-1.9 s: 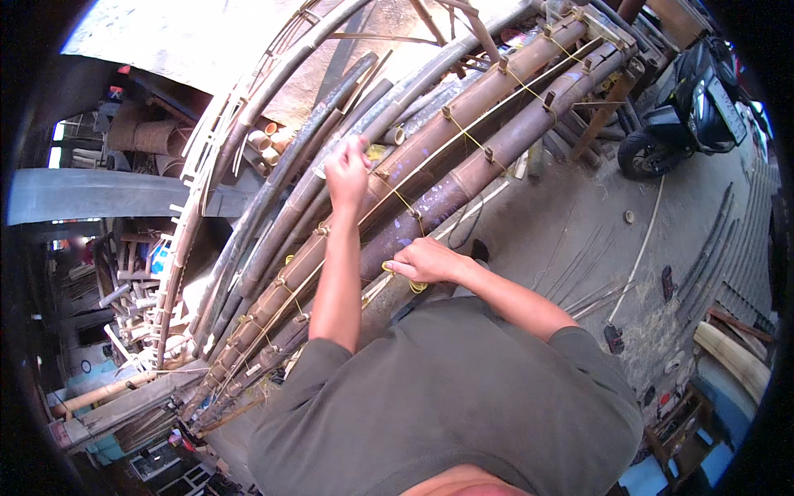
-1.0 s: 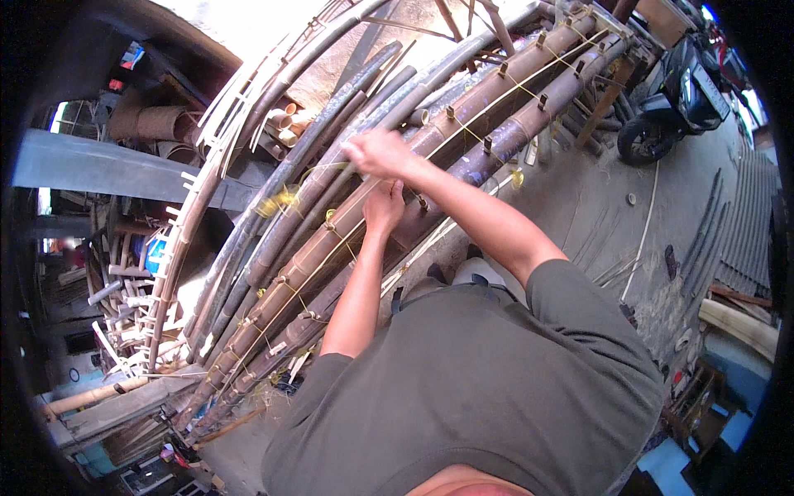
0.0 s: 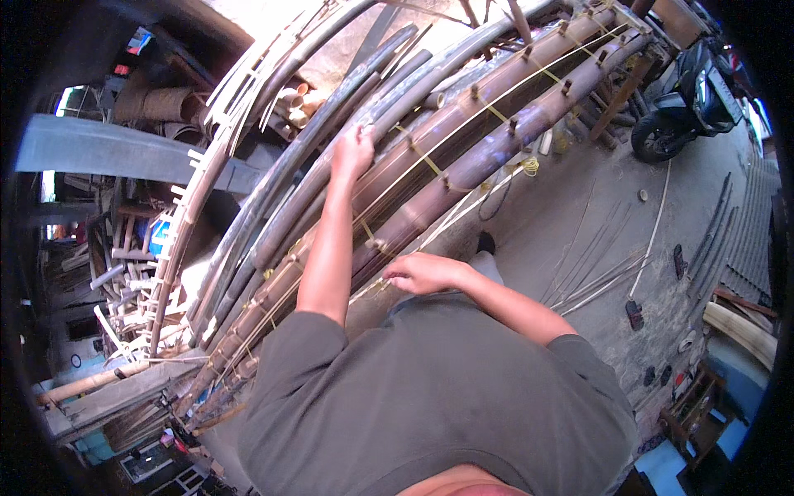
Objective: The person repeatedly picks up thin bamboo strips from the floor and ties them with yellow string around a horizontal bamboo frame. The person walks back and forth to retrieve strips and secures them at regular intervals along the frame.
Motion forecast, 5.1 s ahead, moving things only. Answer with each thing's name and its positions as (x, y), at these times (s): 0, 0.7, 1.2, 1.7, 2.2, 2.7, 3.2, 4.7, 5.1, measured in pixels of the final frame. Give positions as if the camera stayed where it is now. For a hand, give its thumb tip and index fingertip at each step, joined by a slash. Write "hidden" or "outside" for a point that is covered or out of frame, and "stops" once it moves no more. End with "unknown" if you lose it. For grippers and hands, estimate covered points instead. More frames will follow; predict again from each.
yellow string bundle: hidden (307, 202) (392, 304) hidden hidden hidden hidden hidden hidden
yellow string bundle: hidden (267, 272) (267, 272) (267, 272) (197, 193) (329, 334) (320, 329) hidden hidden
yellow string bundle: hidden hidden hidden hidden (260, 282) (260, 282) (260, 282) (289, 362) hidden
left hand: (367, 131)/(364, 132) (360, 212)/(361, 212) (332, 170)/(342, 172) (295, 233)/(298, 230) (316, 261)/(320, 257) (291, 256)/(299, 251) (271, 240)/(269, 233) (254, 260)/(257, 259) (260, 339)/(258, 330)
right hand: (400, 281)/(392, 274) (311, 189)/(332, 198) (376, 291)/(396, 290) (340, 314)/(337, 316) (269, 242)/(291, 231) (320, 333)/(338, 334) (300, 356)/(303, 347) (288, 365)/(298, 355) (269, 351)/(263, 354)

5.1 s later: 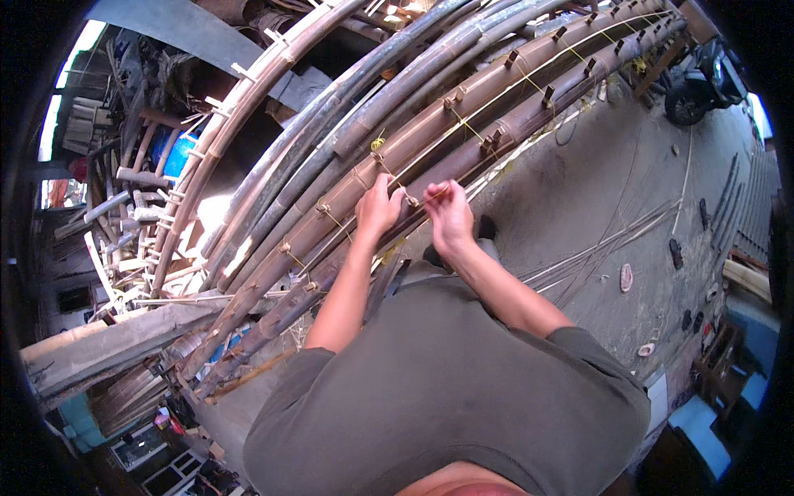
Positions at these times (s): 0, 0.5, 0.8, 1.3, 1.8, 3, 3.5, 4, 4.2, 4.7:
yellow string bundle: (377, 145) (242, 118) (413, 275) (396, 249) (403, 244) hidden hidden hidden hidden hidden
yellow string bundle: hidden hidden hidden hidden hidden hidden (246, 293) (318, 306) (312, 309) (379, 273)
left hand: (398, 190)/(390, 182) (392, 176)/(392, 177) (391, 180)/(390, 181) (362, 119)/(363, 124) (355, 233)/(350, 226) (308, 177)/(311, 181) (313, 267)/(310, 256) (306, 263)/(312, 260) (271, 223)/(283, 224) (296, 193)/(290, 180)
right hand: (441, 184)/(427, 191) (342, 136)/(365, 137) (400, 265)/(427, 260) (406, 255)/(421, 252) (369, 219)/(361, 227) (350, 297)/(353, 285) (258, 272)/(263, 271) (316, 317)/(332, 313) (313, 323)/(331, 320) (403, 292)/(408, 279)

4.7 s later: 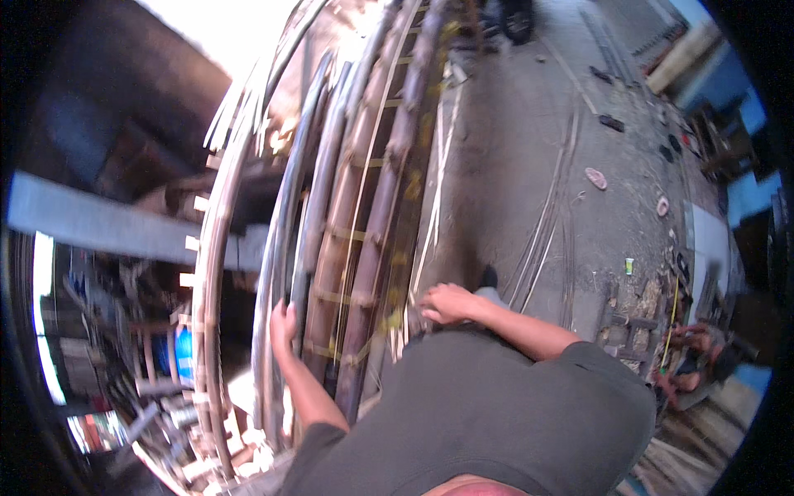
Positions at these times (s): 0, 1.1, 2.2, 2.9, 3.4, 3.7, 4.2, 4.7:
thin bamboo strip: hidden (605, 118) (551, 176) (567, 41) (421, 31) (392, 52) outside outside
left hand: (291, 309)/(280, 304) (566, 114)/(567, 140) (521, 176)/(507, 165) (527, 88)/(513, 78) (414, 90)/(416, 106) (362, 151)/(365, 170) (398, 18)/(391, 24) outside
right hand: (423, 317)/(420, 307) (564, 126)/(546, 131) (549, 200)/(548, 205) (569, 46)/(565, 49) (420, 46)/(414, 53) (418, 75)/(415, 87) (493, 27)/(490, 32) (491, 2)/(488, 5)

